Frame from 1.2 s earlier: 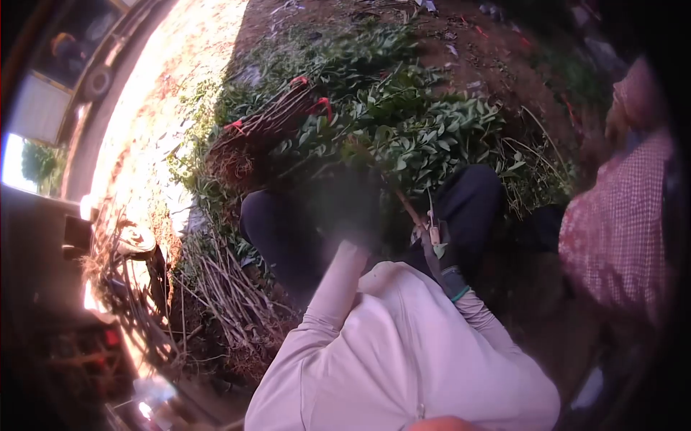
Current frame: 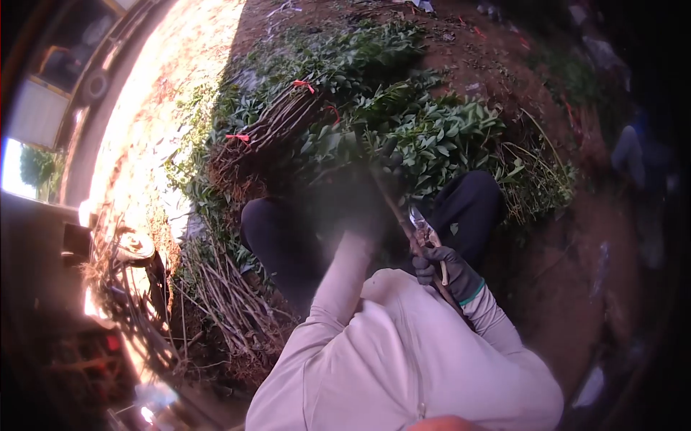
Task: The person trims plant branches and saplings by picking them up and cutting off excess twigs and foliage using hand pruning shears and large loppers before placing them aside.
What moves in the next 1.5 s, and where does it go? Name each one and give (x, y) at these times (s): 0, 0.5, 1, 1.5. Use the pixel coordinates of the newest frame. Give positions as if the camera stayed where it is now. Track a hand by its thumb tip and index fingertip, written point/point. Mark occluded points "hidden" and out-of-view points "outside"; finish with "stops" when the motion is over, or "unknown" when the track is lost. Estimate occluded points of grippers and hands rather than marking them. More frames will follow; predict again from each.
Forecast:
brown woody sapling: (404, 224) (415, 218) (410, 222) (423, 216)
hand pruning shears: (428, 234) (448, 237) (445, 236) (456, 233)
handful of green leaves: (348, 153) (299, 137) hidden hidden
left hand: (368, 165)/(391, 152) (322, 141)/(325, 127) (339, 156)/(332, 146) (392, 194)/(385, 187)
right hand: (426, 251)/(420, 254) (434, 252)/(435, 247) (441, 254)/(439, 251) (447, 249)/(445, 246)

